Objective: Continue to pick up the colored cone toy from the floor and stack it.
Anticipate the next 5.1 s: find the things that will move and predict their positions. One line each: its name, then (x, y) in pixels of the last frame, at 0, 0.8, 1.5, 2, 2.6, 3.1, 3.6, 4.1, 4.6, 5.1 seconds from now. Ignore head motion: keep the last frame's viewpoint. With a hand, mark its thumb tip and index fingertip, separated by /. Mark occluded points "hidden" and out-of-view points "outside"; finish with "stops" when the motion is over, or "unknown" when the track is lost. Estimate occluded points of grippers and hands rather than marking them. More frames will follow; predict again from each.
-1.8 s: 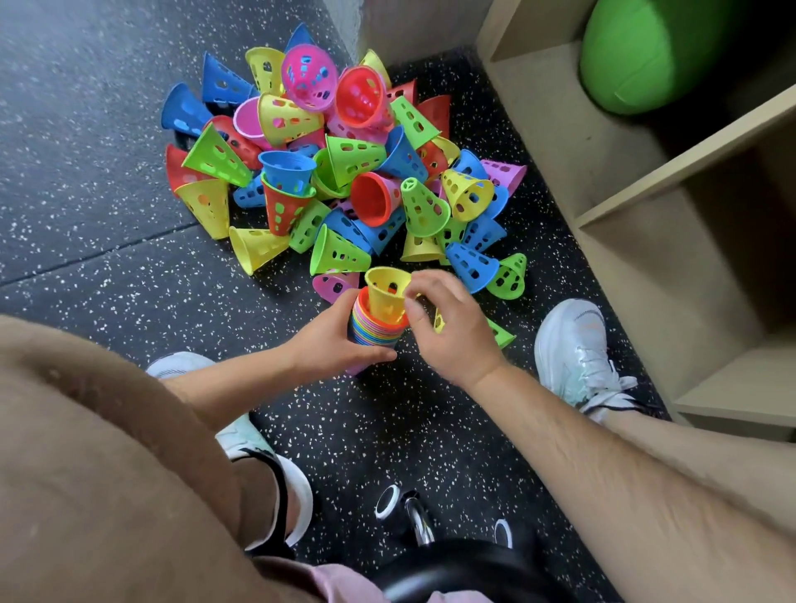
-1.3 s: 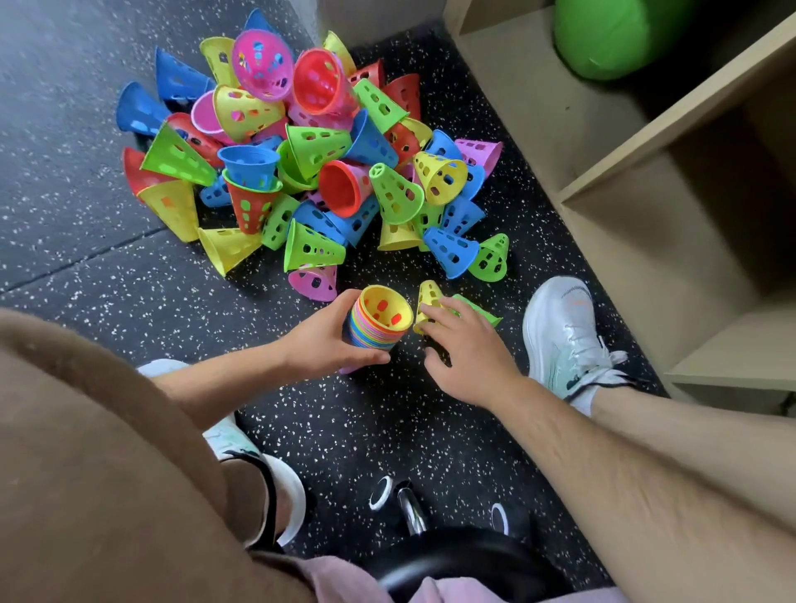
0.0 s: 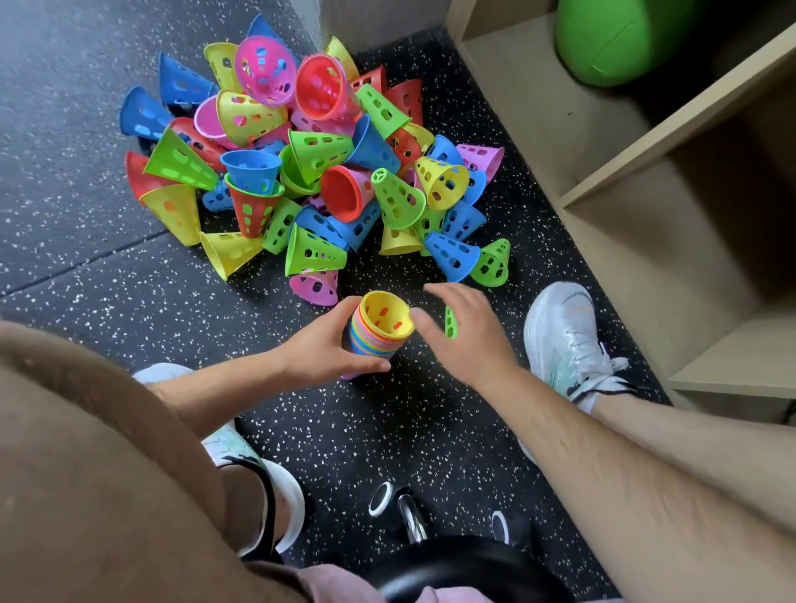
tall stack of multicolored cones: (378, 328) (364, 318) (256, 279) (240, 270) (227, 278) (236, 280) (227, 279) (205, 287) (202, 286) (210, 294)
yellow perforated cone: (386, 316) (369, 305) hidden hidden hidden hidden hidden hidden hidden hidden
green perforated cone: (450, 322) (427, 241) (258, 265) (241, 256) hidden hidden hidden hidden hidden hidden
green perforated cone: (312, 254) (312, 254) (312, 254) (286, 212) (238, 273) (249, 275) (244, 277) hidden hidden hidden
pink perforated cone: (315, 287) (315, 287) (315, 287) (315, 287) (315, 287) (312, 266) (269, 225) (223, 278) (223, 279) hidden
yellow perforated cone: (230, 252) (230, 252) (230, 252) (230, 252) (230, 252) (230, 252) (230, 252) (230, 252) (221, 232) (223, 264)
left hand: (387, 367)/(377, 309) (380, 356)/(364, 300) (284, 311)/(254, 262) (267, 301)/(234, 254) (256, 282)/(216, 228) (256, 281)/(237, 238) (258, 290)/(230, 233) (243, 290)/(197, 246) (230, 291)/(197, 248) (241, 288)/(204, 239)
right hand: (415, 312)/(427, 284) (420, 254)/(458, 236) (297, 243)/(276, 213) (293, 212)/(294, 206) (250, 266)/(241, 239) (290, 281)/(305, 241) (224, 232)/(257, 182) (253, 233)/(217, 220) (236, 242)/(221, 235) (229, 272)/(217, 265)

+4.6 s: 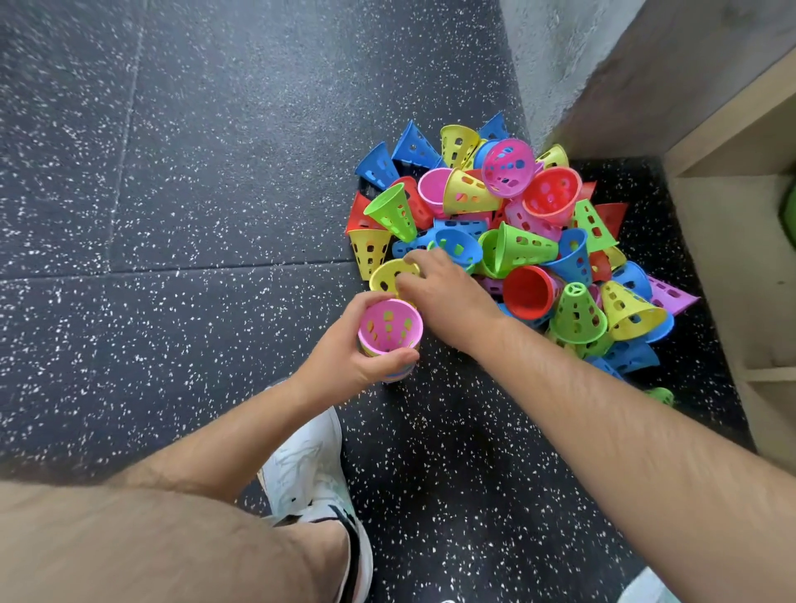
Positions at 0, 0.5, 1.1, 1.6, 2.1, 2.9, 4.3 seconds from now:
tall stack of multicolored cones: (391, 338) (392, 347) (394, 343) (410, 346) (391, 342) (396, 334) (382, 322)
yellow perforated cone: (393, 277) (396, 314) (404, 327) (409, 343) (376, 341) (378, 327) hidden
nested blue, green and red cones: (455, 250) (455, 250) (455, 250) (455, 250) (414, 332) (412, 250) (368, 294)
left hand: (416, 356)/(396, 301) (424, 355)/(405, 295) (422, 371)/(410, 307) (426, 381)/(426, 313) (410, 370)/(397, 296) (422, 339)/(383, 294) (402, 299)/(356, 269)
right hand: (418, 300)/(408, 290) (423, 338)/(414, 327) (494, 342)/(478, 301) (476, 328)/(454, 307) (436, 337)/(399, 302) (415, 276)/(423, 227) (388, 247)/(383, 250)

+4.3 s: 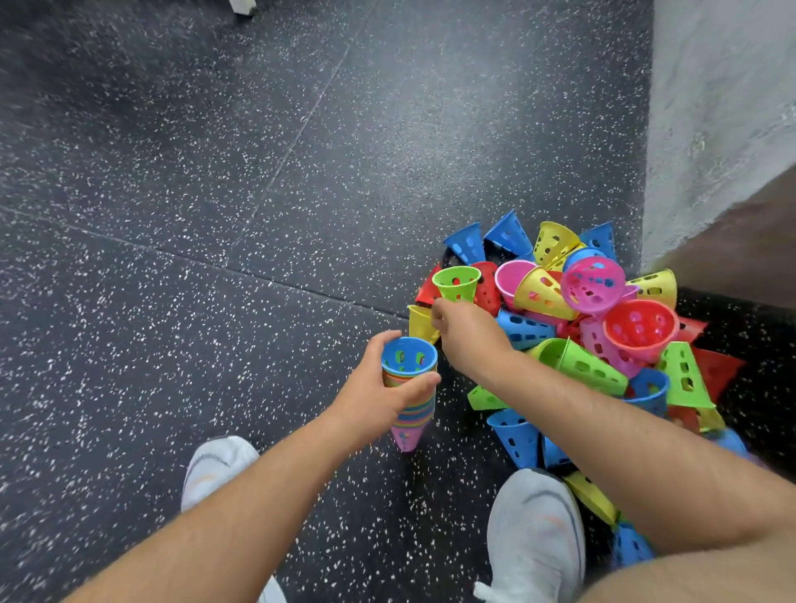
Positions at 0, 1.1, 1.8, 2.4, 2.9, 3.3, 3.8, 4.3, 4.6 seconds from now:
tall stack of multicolored cones: (409, 392) (413, 389) (416, 395) (422, 389) (419, 388) (417, 388) (430, 398) (431, 389) (429, 388)
yellow perforated cone: (424, 323) (414, 350) hidden hidden hidden hidden hidden hidden hidden
green perforated cone: (456, 283) (455, 289) (421, 339) (425, 351) (422, 349) (419, 349) hidden hidden hidden
blue perforated cone: (475, 331) (475, 331) (474, 331) (473, 332) (463, 336) (468, 305) (436, 352) stops
green perforated cone: (486, 398) (486, 398) (486, 398) (486, 398) (486, 398) (486, 398) (476, 383) (469, 371) (479, 341)
left hand: (435, 377)/(405, 332) (439, 374)/(407, 347) (441, 379)/(412, 347) (449, 382)/(422, 347) (445, 380)/(418, 348) (441, 379)/(415, 346) (462, 402)/(434, 359) (457, 390)/(430, 349) (455, 387)/(428, 350)
right hand: (445, 320)/(440, 322) (466, 295)/(465, 276) (452, 347)/(441, 346) (495, 350)/(489, 326) (474, 365)/(484, 326) (471, 305)/(485, 283) (422, 359)/(424, 331) (492, 368)/(489, 355) (504, 319)/(495, 318)

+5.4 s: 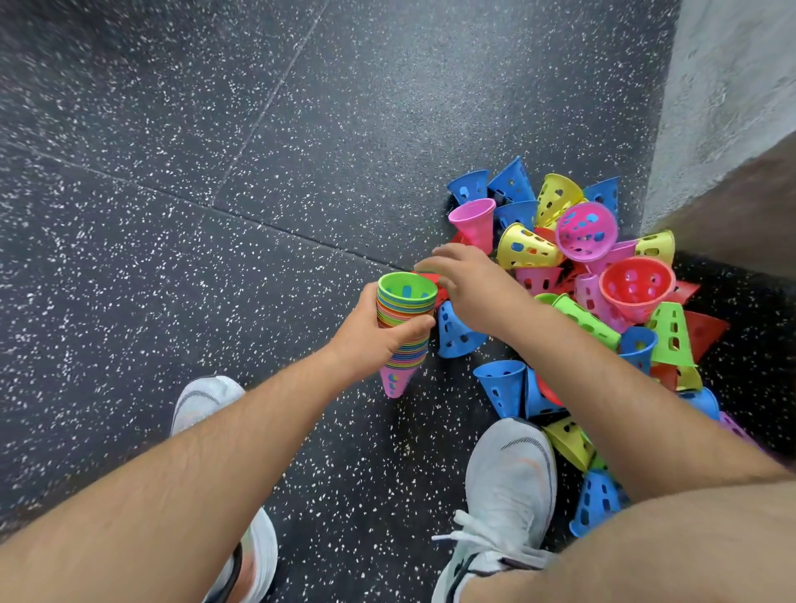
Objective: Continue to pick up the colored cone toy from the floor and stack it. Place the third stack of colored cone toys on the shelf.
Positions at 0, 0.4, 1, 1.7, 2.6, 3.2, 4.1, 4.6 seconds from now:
tall stack of multicolored cones: (403, 331) (393, 342) (397, 344) (404, 348) (335, 332) (393, 313) (581, 74) hidden
green perforated cone: (407, 290) (389, 297) hidden hidden hidden hidden hidden hidden
red perforated cone: (435, 286) (417, 290) (403, 324) (427, 344) (319, 313) hidden hidden hidden
blue perforated cone: (458, 332) (458, 332) (458, 332) (458, 332) (381, 301) (401, 280) hidden hidden
left hand: (429, 321)/(402, 291) (416, 328)/(392, 305) (429, 347)/(402, 306) (427, 354)/(407, 291) (363, 338)/(329, 278) (418, 321)/(378, 245) (564, 171)/(563, 57) unknown
right hand: (451, 283)/(419, 267) (431, 310)/(426, 296) (419, 305)/(421, 311) (455, 366)/(437, 348) (422, 322)/(400, 305) (425, 292)/(420, 283) (665, 62)/outside unknown

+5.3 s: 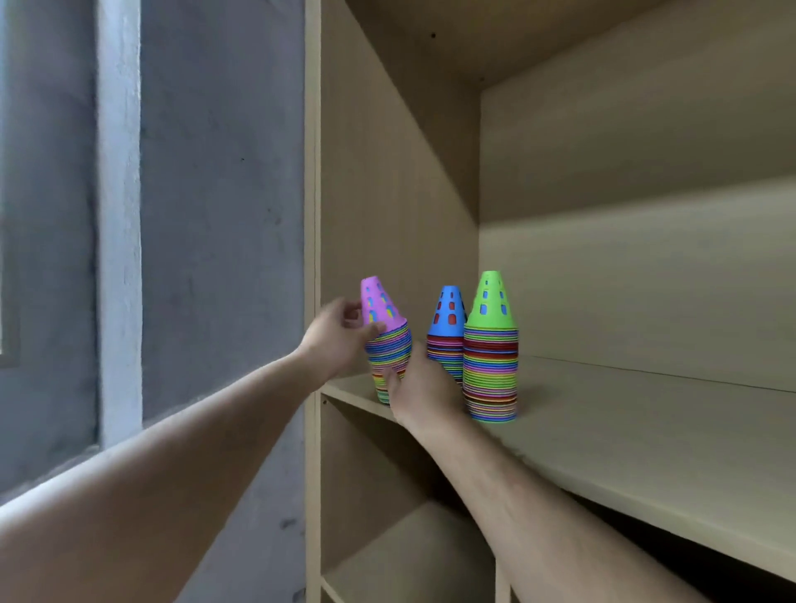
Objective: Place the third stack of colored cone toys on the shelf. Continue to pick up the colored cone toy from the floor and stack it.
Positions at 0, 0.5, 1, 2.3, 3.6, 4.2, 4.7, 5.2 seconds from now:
tall stack of multicolored cones: (387, 341) (395, 335) (404, 351) (396, 337) hidden hidden hidden hidden
left hand: (386, 322)/(366, 312) (367, 381)/(379, 354) (381, 360)/(393, 350) (395, 323)/(396, 318) outside outside outside outside
right hand: (388, 368)/(409, 348) (386, 383)/(395, 337) (392, 380)/(403, 344) (380, 348)/(392, 341) outside outside outside outside

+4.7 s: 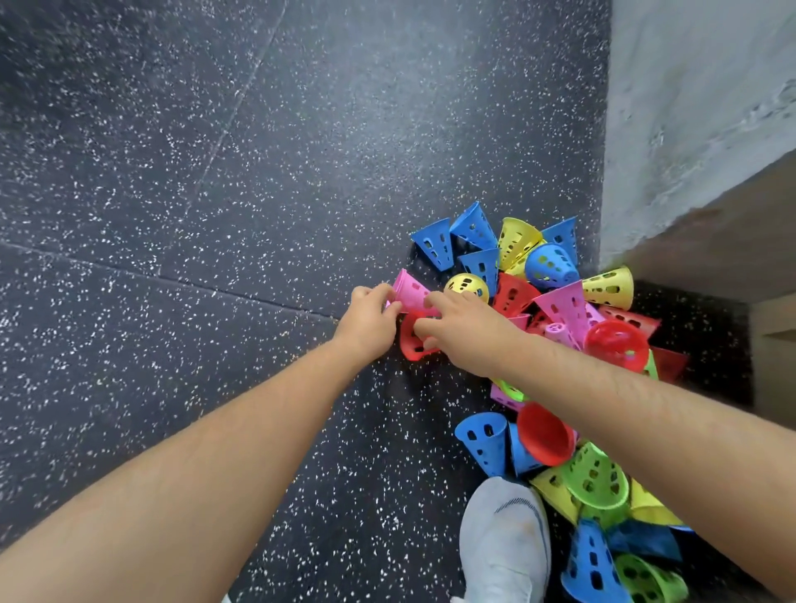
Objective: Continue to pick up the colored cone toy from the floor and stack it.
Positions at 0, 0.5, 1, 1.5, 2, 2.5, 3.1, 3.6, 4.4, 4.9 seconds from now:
pink perforated cone: (409, 292) (398, 321) (404, 322) (375, 340) (388, 344) (414, 334) (412, 328) (403, 331) (389, 279) (386, 272)
red perforated cone: (417, 337) (446, 269) (406, 302) (378, 324) (392, 328) hidden hidden hidden hidden hidden
pink perforated cone: (461, 355) (461, 355) (461, 355) (436, 354) (437, 293) (419, 317) (415, 314) (406, 316) hidden hidden
yellow perforated cone: (466, 290) (466, 290) (466, 290) (466, 290) (466, 290) (466, 290) (457, 296) (460, 282) (393, 265) (391, 261)
blue perforated cone: (434, 242) (434, 242) (434, 242) (434, 242) (434, 242) (434, 242) (434, 242) (434, 242) (431, 243) (417, 220)
left hand: (395, 300)/(392, 301) (405, 300)/(390, 313) (428, 325)/(389, 261) (396, 351)/(370, 298) (401, 357)/(382, 301) (438, 350)/(405, 279) (434, 346)/(411, 291) (422, 347)/(401, 296) (407, 298)/(385, 257) (405, 285)/(384, 243)
right hand: (426, 338)/(424, 331) (473, 245)/(471, 256) (424, 310)/(423, 296) (437, 355)/(429, 325) (432, 292)/(437, 250) (417, 319)/(435, 297) (450, 309)/(465, 301) (452, 302)/(470, 263) (443, 242)/(431, 208) (442, 217)/(436, 215)

